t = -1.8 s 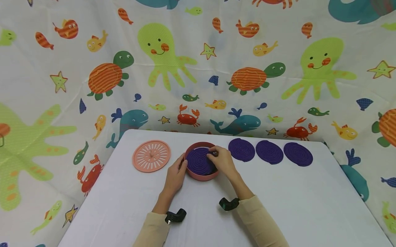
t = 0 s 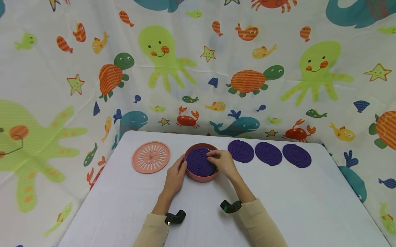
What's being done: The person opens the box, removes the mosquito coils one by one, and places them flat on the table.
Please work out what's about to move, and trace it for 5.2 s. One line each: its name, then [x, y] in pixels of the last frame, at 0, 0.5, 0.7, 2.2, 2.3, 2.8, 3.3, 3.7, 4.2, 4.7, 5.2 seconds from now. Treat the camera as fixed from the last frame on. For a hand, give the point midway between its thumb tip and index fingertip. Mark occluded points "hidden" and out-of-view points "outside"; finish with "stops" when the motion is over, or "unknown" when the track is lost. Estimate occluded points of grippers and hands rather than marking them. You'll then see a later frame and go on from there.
purple spiral mosquito coil: [201, 162] [201, 162] [202, 161] [211, 160] [212, 160] [218, 160] [227, 161] [232, 162] [238, 165] [241, 169] [242, 173]
right hand: [204, 158] [206, 157] [207, 156] [218, 156] [219, 156] [226, 158] [235, 159] [239, 160] [245, 163] [249, 166] [250, 170]

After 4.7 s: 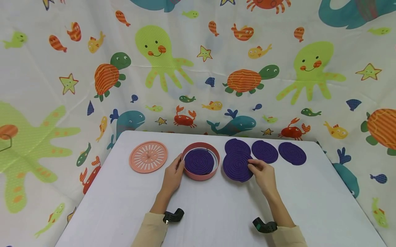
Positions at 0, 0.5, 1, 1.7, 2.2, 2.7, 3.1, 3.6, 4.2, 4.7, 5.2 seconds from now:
purple spiral mosquito coil: [238, 167] [239, 171] [241, 172] [241, 175] stops
right hand: [246, 164] [247, 168] [248, 170] [249, 172] [251, 172] [253, 172] [254, 171] [254, 168] [254, 165] [251, 161] [246, 158]

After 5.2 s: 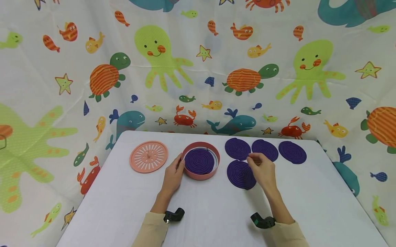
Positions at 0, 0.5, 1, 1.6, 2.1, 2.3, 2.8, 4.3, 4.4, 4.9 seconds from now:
right hand: [246, 157] [237, 154] [228, 153] [222, 152] [217, 151] [215, 151] [210, 152] [203, 154] stops

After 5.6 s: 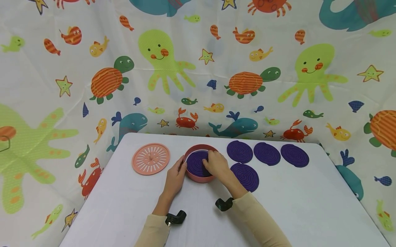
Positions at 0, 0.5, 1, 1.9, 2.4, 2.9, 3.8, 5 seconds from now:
purple spiral mosquito coil: [201, 164] [202, 164] [202, 164] [201, 163] [201, 163] [202, 163] [205, 160] [210, 159]
right hand: [203, 158] [205, 155] [206, 156] [205, 158] [206, 158] [207, 157] [212, 155] [218, 155]

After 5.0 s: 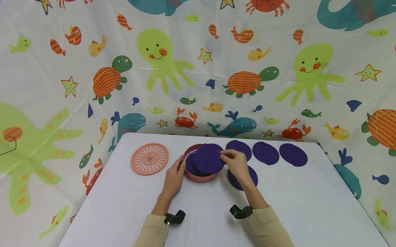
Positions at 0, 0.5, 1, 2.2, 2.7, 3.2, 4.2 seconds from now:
purple spiral mosquito coil: [209, 158] [211, 159] [213, 161] [226, 164] [232, 165] [238, 167] [252, 168]
right hand: [217, 155] [219, 156] [221, 158] [234, 161] [240, 163] [248, 165] [262, 166]

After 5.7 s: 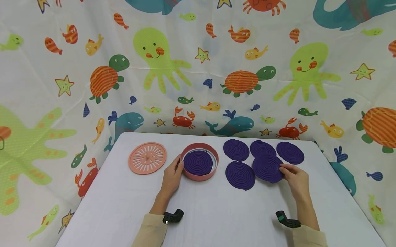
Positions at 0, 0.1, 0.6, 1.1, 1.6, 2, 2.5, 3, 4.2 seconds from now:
purple spiral mosquito coil: [268, 168] [269, 169] [270, 171] [270, 173] [271, 175] stops
right hand: [277, 167] [277, 167] [278, 170] [278, 174] [281, 175] [282, 177] [281, 176] [283, 173] [283, 173]

